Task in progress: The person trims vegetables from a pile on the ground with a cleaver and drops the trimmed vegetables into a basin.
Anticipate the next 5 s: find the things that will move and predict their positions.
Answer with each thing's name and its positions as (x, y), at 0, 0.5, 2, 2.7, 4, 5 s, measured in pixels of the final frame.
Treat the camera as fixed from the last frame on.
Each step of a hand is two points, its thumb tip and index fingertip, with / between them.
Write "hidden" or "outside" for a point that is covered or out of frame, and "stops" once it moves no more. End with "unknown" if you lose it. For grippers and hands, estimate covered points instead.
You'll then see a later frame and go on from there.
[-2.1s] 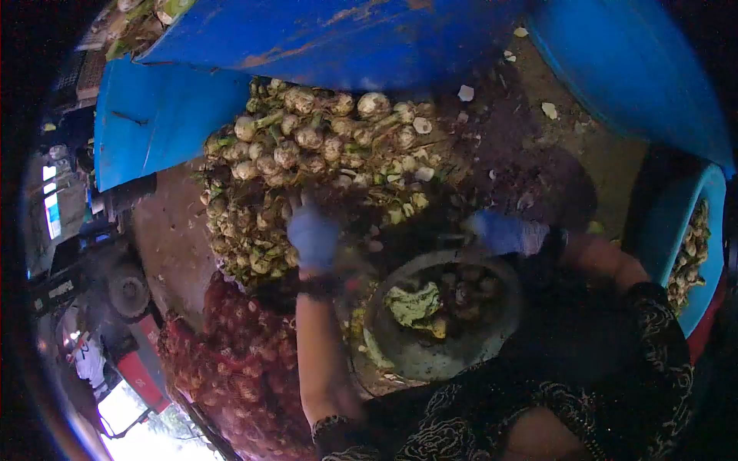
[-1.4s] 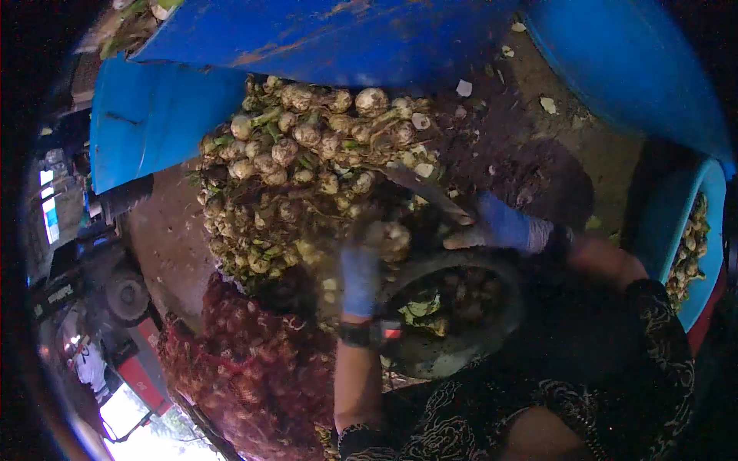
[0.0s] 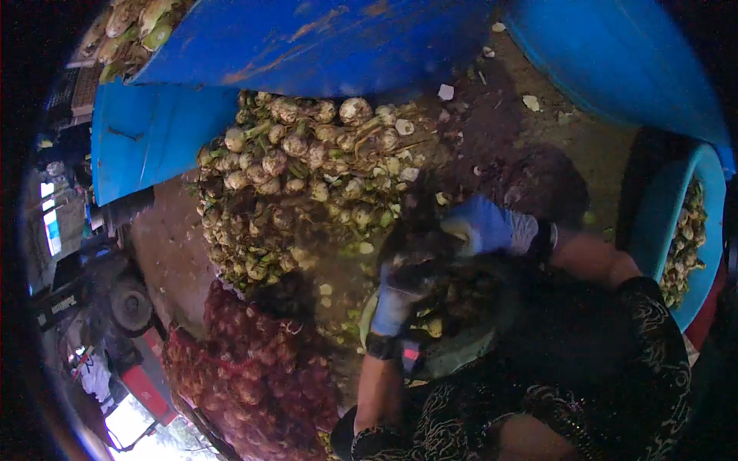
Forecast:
steel cleaver: (422, 248) (420, 174) (395, 247) (436, 211) (422, 204) (383, 231)
garlic bulb with stalk: (406, 263) (384, 252) hidden hidden hidden hidden
garlic bulb with stalk: hidden hidden (370, 222) (418, 285) hidden hidden
garlic bulb with stalk: hidden hidden hidden hidden (353, 193) (382, 199)
left hand: (422, 274)/(431, 255) (344, 267)/(370, 226) (385, 225)/(369, 199) (421, 275)/(421, 253) (367, 196)/(354, 186) (359, 209)/(380, 186)
right hand: (453, 250)/(456, 231) (437, 231)/(421, 199) (448, 233)/(451, 214) (469, 210)/(471, 193) (453, 235)/(442, 209) (436, 218)/(426, 187)

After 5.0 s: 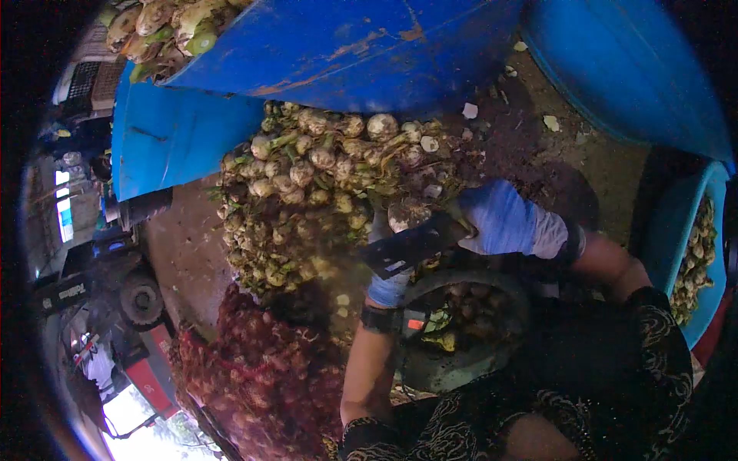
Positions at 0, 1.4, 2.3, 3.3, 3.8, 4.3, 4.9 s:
steel cleaver: (409, 247) (469, 173) (451, 243) (428, 229) (410, 231) (411, 300) (449, 237)
garlic bulb with stalk: (408, 216) (421, 229) (449, 292) hidden hidden hidden hidden
garlic bulb with stalk: hidden hidden hidden (347, 262) (388, 263) (405, 265) (428, 305)
left hand: (386, 224)/(407, 203) (410, 248)/(418, 216) (450, 297)/(447, 276) (362, 273)/(354, 253) (378, 272)/(375, 241) (401, 287)/(412, 267) (431, 299)/(436, 277)
right hand: (460, 236)/(452, 206) (466, 235)/(453, 206) (485, 262)/(477, 247) (461, 258)/(451, 220) (449, 266)/(456, 252) (457, 282)/(462, 260) (491, 242)/(489, 224)

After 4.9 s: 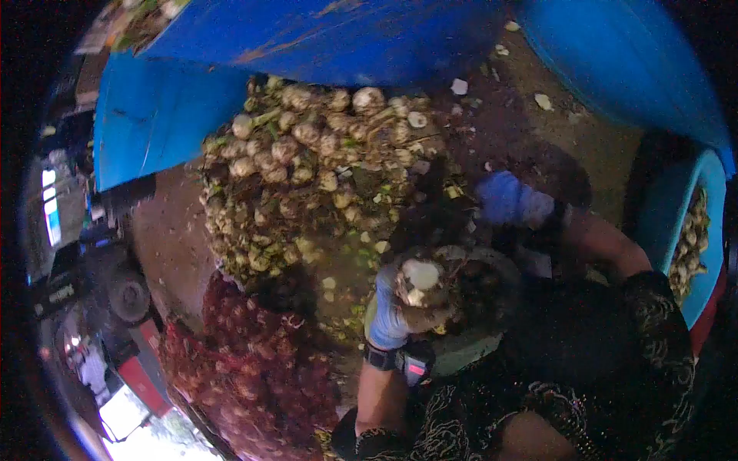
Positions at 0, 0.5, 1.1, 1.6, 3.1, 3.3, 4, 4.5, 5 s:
steel cleaver: (438, 213) (443, 157) (439, 170) (429, 203) (432, 189) (429, 156) (422, 200) (433, 179) (391, 250)
garlic bulb with stalk: (420, 281) (415, 251) (426, 268) hidden hidden hidden hidden hidden hidden
garlic bulb with stalk: hidden hidden hidden hidden hidden hidden hidden (365, 190) (376, 215)
left hand: (424, 275)/(428, 252) (390, 251)/(417, 209) (428, 251)/(428, 237) (373, 236)/(370, 223) (371, 228)/(389, 216) (381, 224)/(390, 201) (366, 238)/(366, 224) (369, 180)/(364, 177) (370, 227)/(372, 208)
right hand: (482, 218)/(479, 200) (455, 227)/(429, 182) (467, 223)/(467, 209) (471, 225)/(458, 209) (450, 212)/(449, 190) (442, 218)/(430, 187) (459, 234)/(460, 222) (459, 215)/(451, 186) (444, 226)/(441, 202)

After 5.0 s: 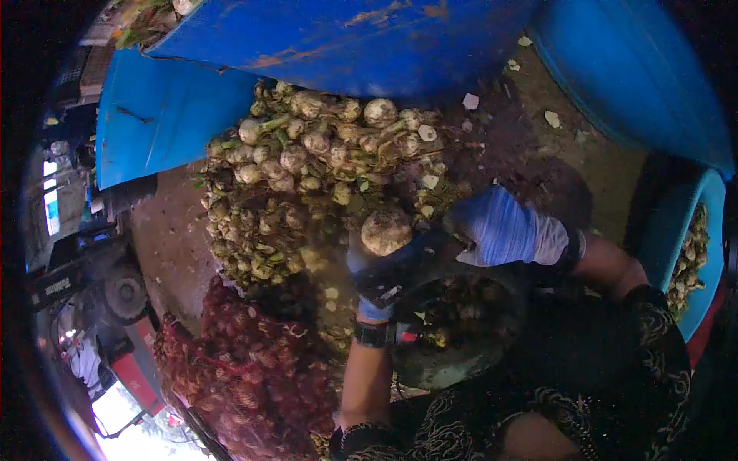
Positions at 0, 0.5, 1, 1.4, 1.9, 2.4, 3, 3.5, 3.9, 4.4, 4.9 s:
steel cleaver: (404, 270) (417, 280) (453, 216) (448, 179) (442, 218) (447, 233) (462, 221) (411, 264) (441, 221) (435, 298) (450, 206)
garlic bulb with stalk: (386, 232) (415, 255) (421, 314) (392, 241) (442, 292) (443, 342) hidden hidden hidden hidden hidden
garlic bulb with stalk: (341, 192) (341, 192) (341, 192) (341, 192) (341, 192) (341, 192) (341, 192) (410, 228) (479, 292) (431, 258) (412, 260)
left hand: (381, 244)/(382, 224) (428, 283)/(425, 259) (432, 332)/(419, 277) (386, 263)/(397, 216) (446, 273)/(448, 252) (441, 308)/(444, 277) (373, 203)/(357, 185) (416, 242)/(426, 224) (473, 309)/(471, 262) (440, 259)/(440, 240) (371, 265)/(420, 237)
right hand: (457, 248)/(455, 223) (461, 253)/(469, 237) (479, 217)/(481, 204) (463, 263)/(439, 211) (469, 236)/(473, 221) (483, 261)/(474, 248) (475, 229)/(467, 197) (460, 247)/(466, 224) (479, 236)/(472, 222) (479, 273)/(476, 249) (473, 244)/(458, 208)

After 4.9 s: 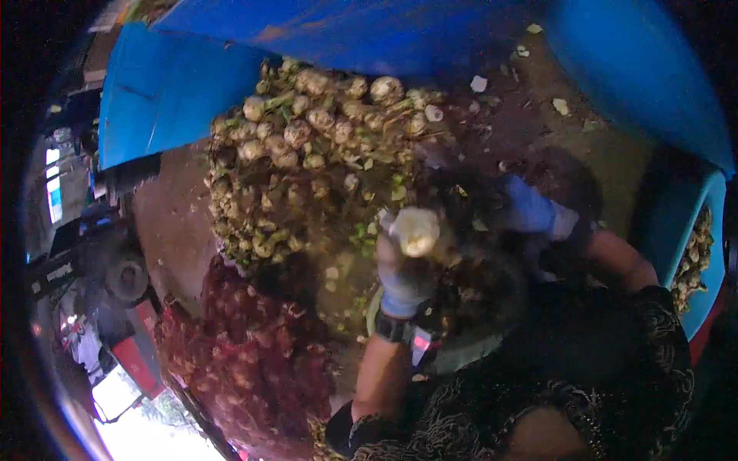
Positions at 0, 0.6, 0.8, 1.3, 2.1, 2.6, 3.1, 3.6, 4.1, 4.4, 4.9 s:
steel cleaver: (455, 184) (446, 197) (444, 196) (455, 218) (395, 278) (442, 205) (444, 161) (454, 154) (456, 151) (478, 151) (471, 152)
garlic bulb with stalk: (415, 230) (450, 272) (444, 262) hidden hidden hidden hidden hidden hidden hidden hidden
garlic bulb with stalk: hidden hidden hidden hidden (375, 239) (441, 284) (387, 216) (448, 253) hidden hidden hidden
handful of garlic bulbs: hidden hidden hidden hidden hidden hidden hidden hidden (383, 121) (403, 159) (344, 209)
left hand: (372, 238)/(424, 212) (453, 246)/(456, 233) (442, 237)/(445, 231) (355, 255)/(347, 245) (344, 235)/(363, 215) (435, 286)/(435, 245) (360, 235)/(394, 197) (453, 239)/(448, 219) (411, 137)/(397, 105) (419, 180)/(410, 159) (367, 225)/(365, 200)
right hand: (478, 224)/(463, 187) (477, 214)/(458, 189) (480, 221)/(478, 206) (482, 219)/(491, 214) (449, 258)/(454, 227) (477, 205)/(481, 189) (470, 225)/(451, 193) (490, 207)/(483, 193) (487, 193)/(481, 186) (499, 180)/(489, 154) (489, 180)/(486, 169)

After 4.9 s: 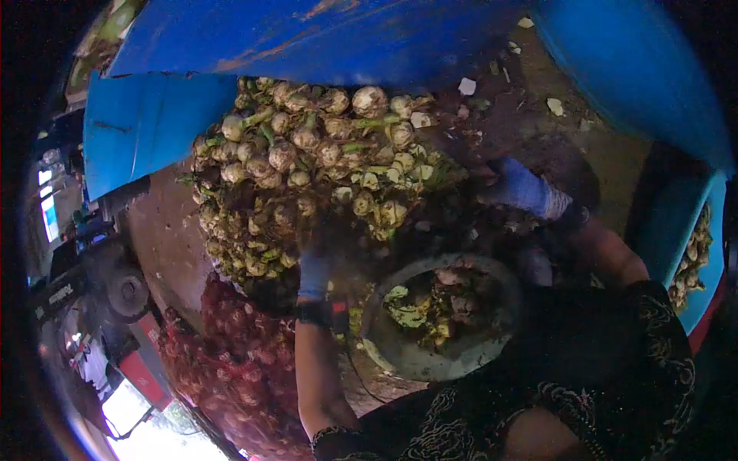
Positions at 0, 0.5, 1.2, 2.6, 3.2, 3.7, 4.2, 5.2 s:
steel cleaver: (461, 165) (461, 185) (467, 252) (549, 163) (570, 296) (385, 330) (294, 331) (452, 240)
handful of garlic bulbs: (332, 230) (372, 229) (289, 327) outside hidden hidden hidden hidden
left hand: (357, 245)/(354, 219) (381, 236)/(387, 218) (299, 332)/(298, 321) outside (482, 431)/(486, 427) (455, 428)/(459, 423) (412, 406)/(415, 401) (372, 421)/(369, 414)
right hand: (481, 194)/(477, 181) (474, 208)/(458, 179) (478, 282)/(462, 244) (579, 202)/(562, 174) (584, 303)/(583, 285) (486, 324)/(479, 306) (315, 335)/(289, 318) (525, 257)/(501, 214)

